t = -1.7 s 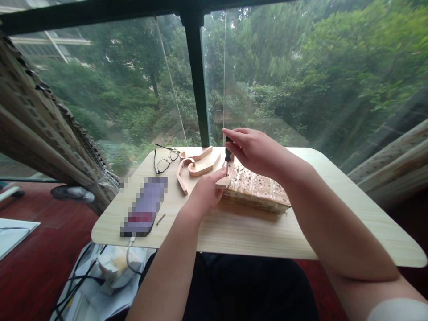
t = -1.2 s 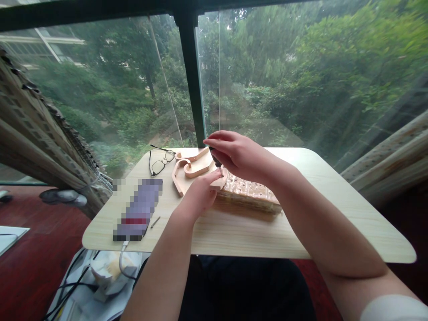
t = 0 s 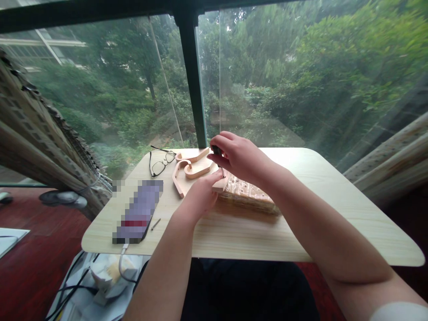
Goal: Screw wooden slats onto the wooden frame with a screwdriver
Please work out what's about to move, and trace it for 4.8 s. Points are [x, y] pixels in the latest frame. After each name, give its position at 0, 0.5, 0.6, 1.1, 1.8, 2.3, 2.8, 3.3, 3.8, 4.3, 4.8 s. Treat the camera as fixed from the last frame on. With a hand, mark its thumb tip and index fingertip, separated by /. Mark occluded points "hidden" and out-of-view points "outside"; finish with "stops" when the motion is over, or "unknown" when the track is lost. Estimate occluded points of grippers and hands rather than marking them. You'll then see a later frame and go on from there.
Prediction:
right hand: [209, 154]/[211, 150] [214, 153]/[203, 145] [212, 155]/[207, 148] [219, 148]/[208, 146] [217, 153]/[211, 147] [225, 147]/[212, 140] [218, 151]/[207, 136] [213, 153]/[209, 146] [209, 157]/[200, 149] [210, 155]/[210, 148] [212, 153]/[210, 140]

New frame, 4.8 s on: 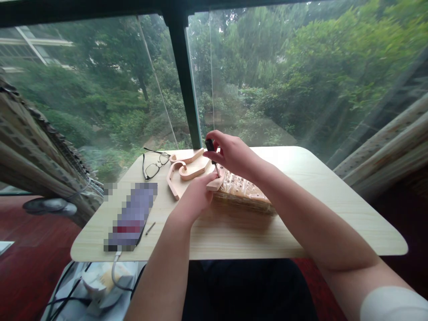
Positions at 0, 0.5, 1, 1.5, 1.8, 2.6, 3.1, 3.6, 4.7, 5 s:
black-handled screwdriver: [213, 153] [219, 157] [217, 160] [217, 155] [217, 156] [221, 141] [163, 196] [169, 203] [257, 160] [271, 134]
hooked wooden slat: [217, 180] [217, 181] [216, 181] [216, 180] [215, 181] [218, 167] stops
hooked wooden slat: [170, 180] [170, 180] [170, 180] [170, 180] [170, 180] [171, 183] [165, 189] [167, 178] [212, 140] [239, 148]
left hand: [210, 188]/[223, 174] [210, 187]/[222, 171] [209, 187]/[222, 172] [209, 188]/[221, 172] [208, 188]/[220, 172] [175, 173]/[177, 159] [162, 190]/[168, 178] [174, 185]/[170, 173] [219, 173]/[218, 154] [238, 176]/[235, 165]
right hand: [205, 154]/[202, 140] [211, 145]/[218, 147] [206, 151]/[216, 146] [215, 148]/[209, 144] [212, 148]/[212, 144] [215, 133]/[225, 136] [165, 205]/[166, 200] [168, 213]/[175, 211] [257, 167]/[257, 170] [245, 150]/[257, 141]

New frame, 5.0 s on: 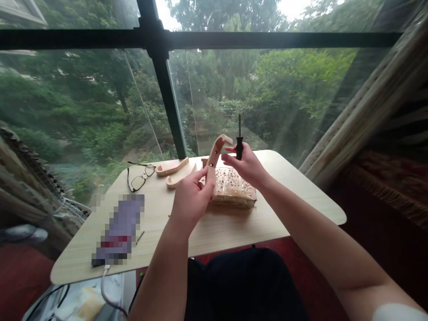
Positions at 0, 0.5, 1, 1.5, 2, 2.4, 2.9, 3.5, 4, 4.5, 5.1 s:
black-handled screwdriver: [239, 143] [225, 155] [223, 161] [219, 171] stops
hooked wooden slat: [205, 164] [205, 164] [206, 170] [204, 180] [204, 179] [203, 180] stops
hooked wooden slat: [215, 154] [217, 175] [224, 178] [221, 182] stops
small metal screw: hidden hidden hidden hidden hidden hidden hidden hidden [176, 214] [177, 205] [181, 202]
left hand: [217, 177]/[215, 169] [197, 172]/[201, 170] [216, 193]/[217, 181] [212, 198]/[208, 181] [204, 191]/[211, 182] [200, 192]/[208, 187] [195, 195]/[200, 183] [167, 219]/[164, 221] [175, 213]/[174, 216] [175, 203]/[174, 210] [179, 202]/[177, 208]
right hand: [220, 156]/[230, 149] [218, 163]/[221, 163] [222, 167]/[223, 168] [219, 175]/[221, 176] [218, 176]/[221, 176] [216, 178]/[222, 180] [217, 175]/[223, 180] [214, 176]/[221, 178] stops

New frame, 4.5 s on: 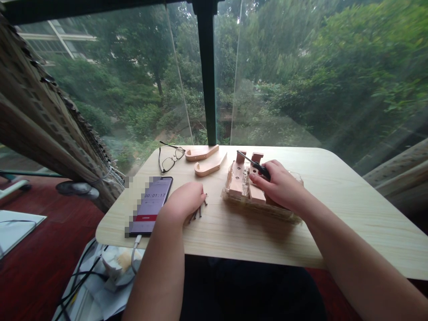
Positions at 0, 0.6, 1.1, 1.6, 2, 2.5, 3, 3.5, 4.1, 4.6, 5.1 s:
black-handled screwdriver: [257, 167] [258, 167] [261, 164] [281, 149] [278, 144] [274, 155] [271, 154] [268, 155] [266, 156] [279, 140] [302, 137]
small metal screw: [205, 196] [209, 194] [227, 181] [260, 157] [254, 162] [241, 166] [248, 187] [252, 182] [247, 174] hidden hidden
left hand: [204, 193]/[201, 200] [208, 193]/[205, 199] [204, 188]/[204, 192] [258, 158]/[258, 164] [254, 165]/[254, 171] [246, 167]/[250, 172] [260, 187]/[264, 196] [255, 183]/[259, 192] [249, 173]/[254, 185] [242, 157]/[233, 175] [257, 170]/[257, 169]
right hand: [250, 174]/[260, 176] [250, 174]/[258, 176] [254, 172]/[261, 175] [256, 165]/[264, 164] [258, 164]/[272, 164] [258, 167]/[268, 168] [257, 165]/[266, 167] [255, 166]/[263, 167] [253, 166]/[261, 167] [279, 145]/[280, 132] [292, 130]/[295, 140]

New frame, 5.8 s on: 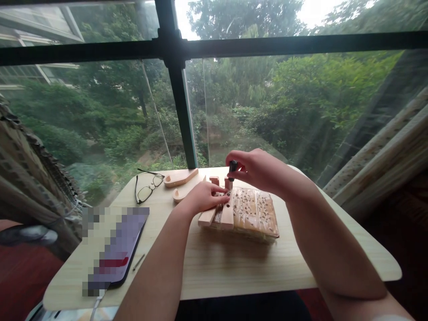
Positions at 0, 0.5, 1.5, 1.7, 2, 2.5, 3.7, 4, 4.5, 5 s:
black-handled screwdriver: [232, 173] [234, 175] [234, 175] [234, 175] [235, 174] [237, 173] [237, 183] [234, 174] stops
right hand: [231, 174]/[227, 169] [232, 174]/[233, 170] [232, 173]/[234, 169] [233, 173]/[235, 169] [234, 170]/[237, 167] [229, 167]/[237, 165] [236, 174]/[246, 180] [233, 162]/[234, 164] [234, 158]/[242, 164] [231, 156]/[240, 165]

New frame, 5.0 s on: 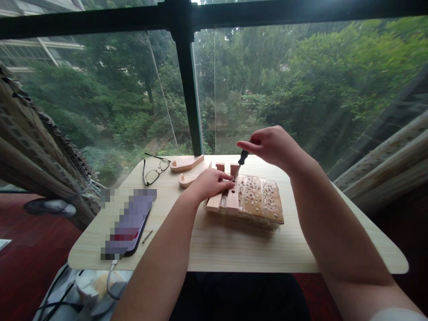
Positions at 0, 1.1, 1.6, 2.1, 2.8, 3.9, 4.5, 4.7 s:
right hand: [239, 141]/[248, 151] [239, 141]/[246, 150] [242, 140]/[243, 148] [240, 145]/[237, 145] [236, 141]/[241, 146] [230, 145]/[233, 143] [234, 140]/[241, 143] [234, 143]/[229, 140]

